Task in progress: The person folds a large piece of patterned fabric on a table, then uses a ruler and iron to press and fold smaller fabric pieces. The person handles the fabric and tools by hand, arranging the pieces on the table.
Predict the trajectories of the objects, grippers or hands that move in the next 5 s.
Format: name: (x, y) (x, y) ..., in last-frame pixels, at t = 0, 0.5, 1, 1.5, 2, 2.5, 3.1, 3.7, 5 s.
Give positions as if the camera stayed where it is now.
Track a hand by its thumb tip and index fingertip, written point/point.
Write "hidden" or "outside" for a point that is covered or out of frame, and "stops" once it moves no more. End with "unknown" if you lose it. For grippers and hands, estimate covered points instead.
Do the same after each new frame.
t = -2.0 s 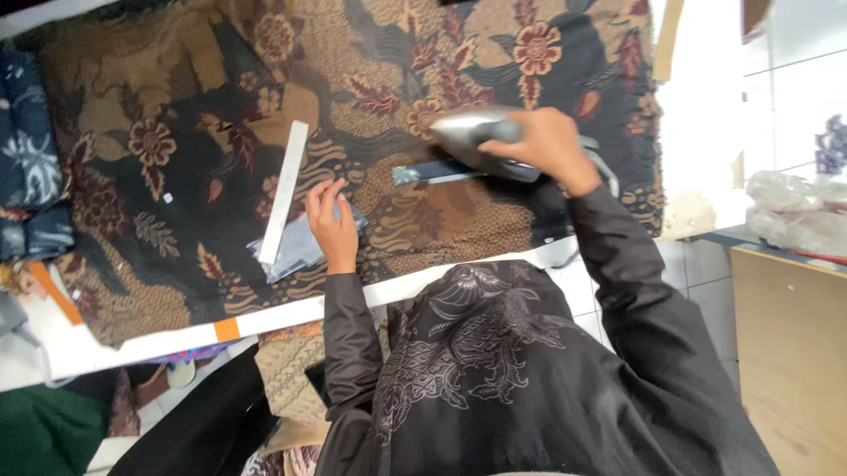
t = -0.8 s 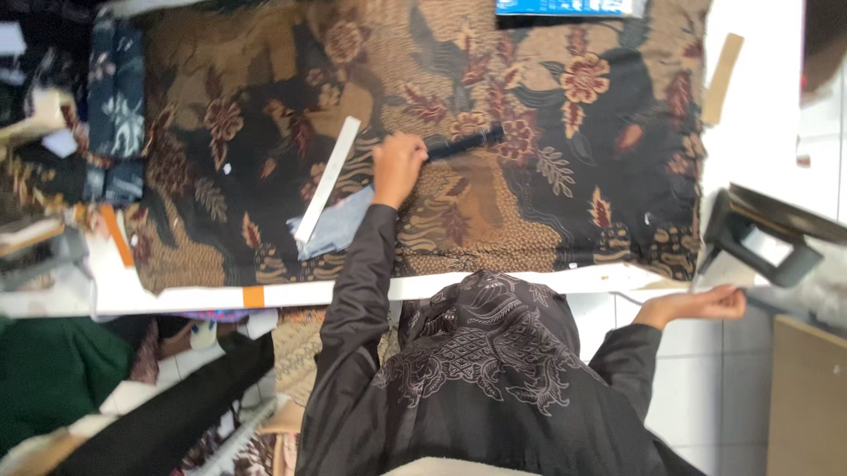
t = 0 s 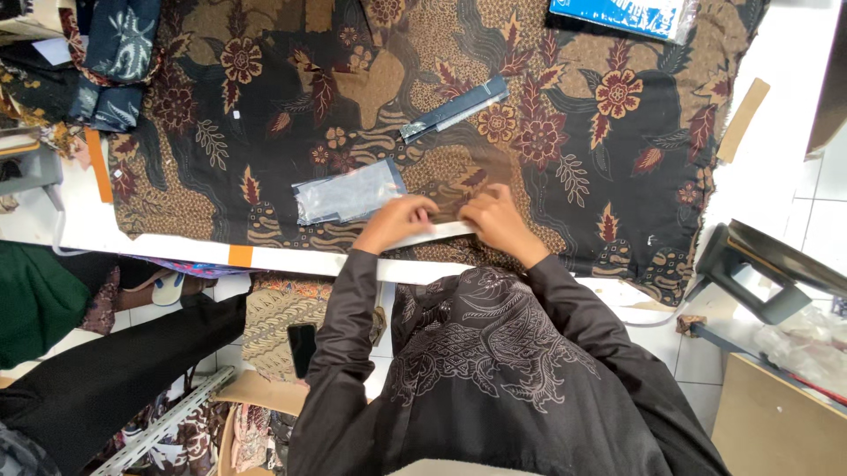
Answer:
white ruler strip: (437, 233) (480, 225) (480, 221) (491, 219) (501, 214) (492, 207) (504, 209) (509, 211) (520, 211)
blue patterned fabric piece: (348, 193) (360, 179) (488, 184) (496, 171) (494, 187) (487, 212) (498, 216) stops
left hand: (424, 225)/(425, 210) (357, 163)/(356, 163) (463, 189)/(459, 168) (465, 214)/(464, 189) (480, 214)/(477, 198) (456, 203)/(451, 195) (457, 206)/(453, 194) (458, 208)/(459, 191) (490, 207)/(494, 193)
right hand: (465, 221)/(463, 215) (527, 206)/(527, 192) (521, 187)/(533, 172) (514, 225)/(514, 207) (530, 211)/(530, 207) (526, 215)/(532, 207) (546, 216)/(557, 205) (556, 223)/(560, 206) (533, 197)/(530, 183)

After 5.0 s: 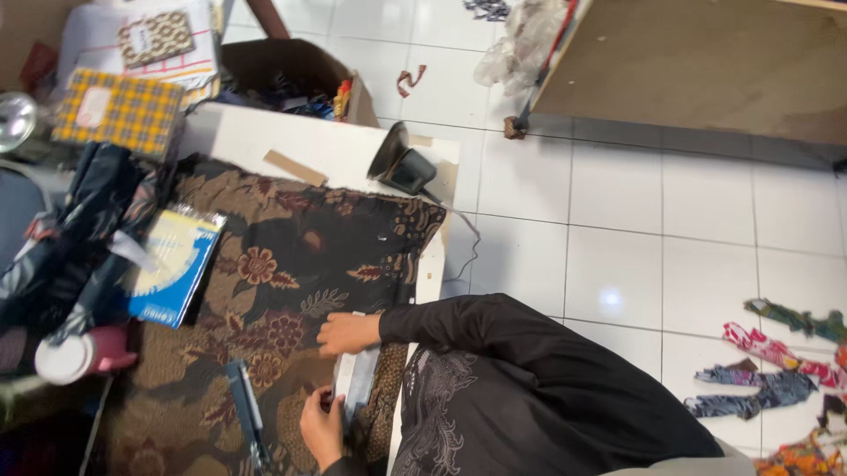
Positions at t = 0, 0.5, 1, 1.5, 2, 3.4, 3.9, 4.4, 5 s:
white ruler strip: (343, 376) (304, 385) (299, 401) (312, 390) (313, 392) (312, 396) (310, 402) (312, 397) (318, 405)
blue patterned fabric piece: (353, 377) (322, 376) (315, 389) (329, 378) (332, 380) (328, 385) (325, 388) (326, 386) (331, 392)
left hand: (340, 397)/(328, 391) (308, 403)/(290, 405) (333, 410)/(304, 412) (310, 405)/(293, 395) (310, 406)/(304, 398) (308, 413)/(301, 416) (307, 426)/(299, 426) (306, 424)/(298, 424) (308, 433)/(299, 432)
right hand: (340, 350)/(327, 352) (325, 346)/(305, 344) (342, 377)/(320, 366) (330, 353)/(312, 349) (330, 354)/(325, 352) (331, 357)/(324, 351) (338, 347)/(324, 354) (333, 348)/(328, 345) (342, 348)/(335, 352)

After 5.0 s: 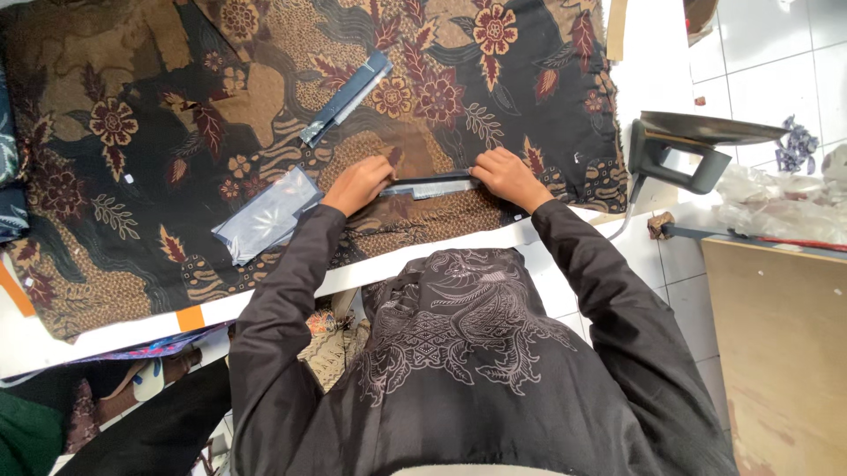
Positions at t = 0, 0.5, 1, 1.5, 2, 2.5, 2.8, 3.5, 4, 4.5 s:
white ruler strip: (431, 182) hidden hidden hidden hidden hidden hidden hidden hidden (454, 138)
blue patterned fabric piece: (431, 185) (430, 177) (437, 172) (485, 145) (463, 163) (450, 151) (456, 163) (455, 159) (444, 158) (449, 152)
left hand: (388, 183)/(386, 174) (380, 188)/(386, 180) (397, 175)/(395, 159) (443, 153)/(457, 142) (429, 170)/(429, 161) (403, 155)/(421, 139) (401, 164)/(419, 150) (417, 157)/(418, 147) (412, 160)/(402, 138) (405, 162)/(417, 147)
right hand: (479, 174)/(474, 169) (479, 184)/(468, 172) (478, 177)/(481, 165) (520, 148)/(522, 136) (496, 169)/(501, 168) (487, 151)/(488, 143) (494, 164)/(488, 152) (482, 171)/(487, 160) (479, 161)/(488, 152) (481, 163)/(479, 144)

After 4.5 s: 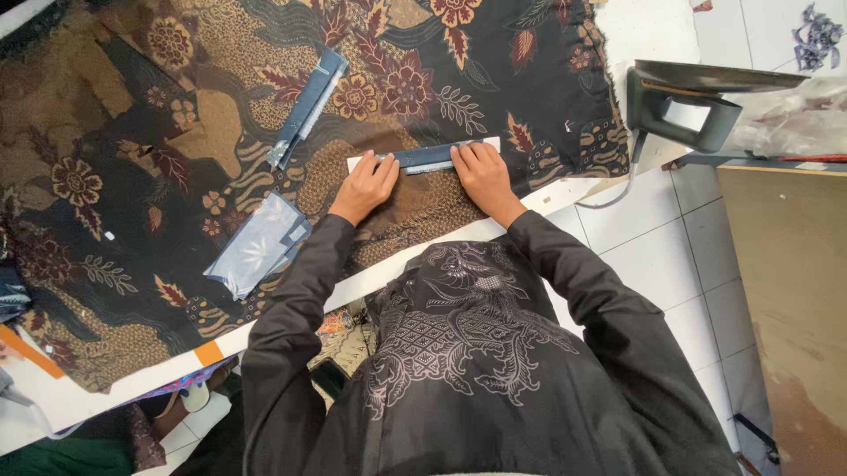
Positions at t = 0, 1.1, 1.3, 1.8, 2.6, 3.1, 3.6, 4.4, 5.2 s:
gray and silver clothes iron: (692, 104) (692, 104) (692, 104) (692, 104) (692, 104) (692, 104) (692, 104) (704, 76) (441, 135)
white ruler strip: (423, 155) (423, 155) (430, 165) (163, 150) (180, 152) stops
blue patterned fabric piece: (425, 159) (420, 147) (419, 150) (426, 150) (435, 153) (447, 154) (448, 159) (434, 157) (361, 162)
left hand: (382, 176)/(391, 158) (443, 184)/(424, 151) (445, 188)/(429, 154) (448, 200)/(434, 164) (454, 191)/(434, 157) (461, 194)/(443, 158) (459, 194)/(443, 157) (464, 190)/(453, 151) (388, 200)/(365, 167)
right hand: (460, 165)/(454, 147) (357, 159)/(360, 151) (352, 173)/(356, 167) (330, 203)/(316, 180) (484, 156)/(479, 149) (494, 150)/(494, 150) (503, 162)/(493, 148) (692, 99)/(710, 93) (438, 172)/(456, 147)

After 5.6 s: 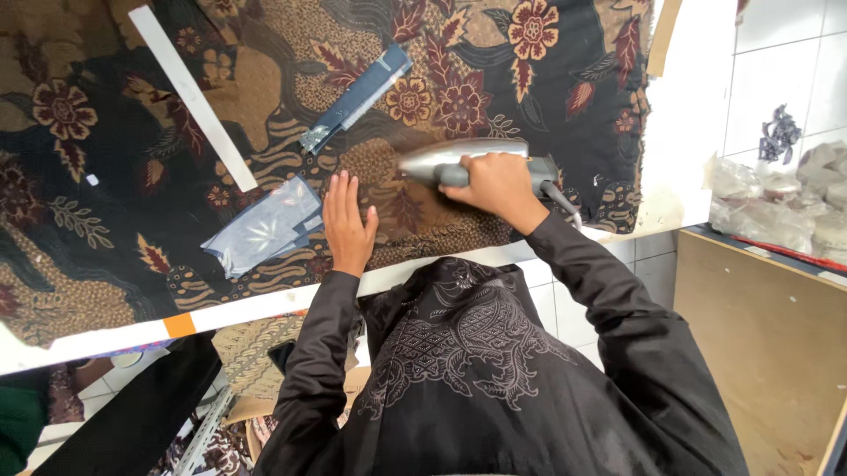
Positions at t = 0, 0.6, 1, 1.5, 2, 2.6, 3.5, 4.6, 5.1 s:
gray and silver clothes iron: (476, 165) (486, 201) (494, 219) (762, 186) (737, 213) (756, 213) stops
white ruler strip: (193, 98) (193, 98) (193, 98) (193, 98) (193, 98) (193, 98) (193, 98) (235, 96) (505, 164)
blue patterned fabric piece: (422, 174) (422, 174) (422, 174) (484, 192) (423, 138) (390, 118) stops
blue patterned fabric piece: (262, 226) (262, 226) (262, 226) (262, 226) (262, 226) (262, 226) (398, 231) (486, 166) (488, 174)
left hand: (371, 205)/(354, 177) (349, 188)/(353, 181) (356, 176)/(359, 169) (456, 171)/(463, 161) (399, 124)/(400, 121) (337, 119)/(332, 109) (400, 213)/(400, 202) (266, 157)/(255, 153) (437, 186)/(429, 163)
right hand: (443, 191)/(467, 171) (455, 190)/(479, 172) (460, 201)/(482, 180) (743, 165)/(754, 162) (712, 195)/(708, 200) (671, 219)/(706, 222) (493, 215)/(506, 188) (475, 198)/(493, 160) (472, 208)/(485, 183)

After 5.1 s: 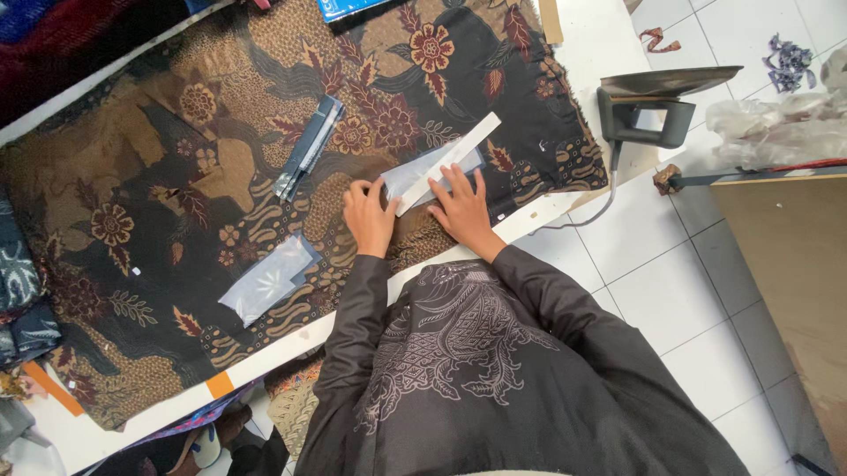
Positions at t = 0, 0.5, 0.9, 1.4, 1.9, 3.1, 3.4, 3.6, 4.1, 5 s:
white ruler strip: (446, 163) (457, 159) (457, 159) (438, 163) (438, 166) (430, 167) (429, 163) (426, 166) (429, 165) (429, 183)
left hand: (397, 202)/(383, 184) (452, 189)/(451, 180) (460, 186)/(459, 178) (440, 204)/(424, 178) (405, 180)/(399, 165) (399, 182)/(395, 159) (398, 180)/(394, 157) (397, 180)/(393, 158) (397, 179)/(393, 157) (401, 187)/(396, 184)
right hand: (430, 209)/(431, 182) (471, 194)/(480, 170) (470, 186)/(490, 173) (440, 185)/(442, 154) (469, 156)/(471, 133) (466, 153)/(457, 130) (462, 149)/(451, 131) (459, 151)/(451, 136) (462, 149)/(458, 132) (461, 162)/(465, 158)

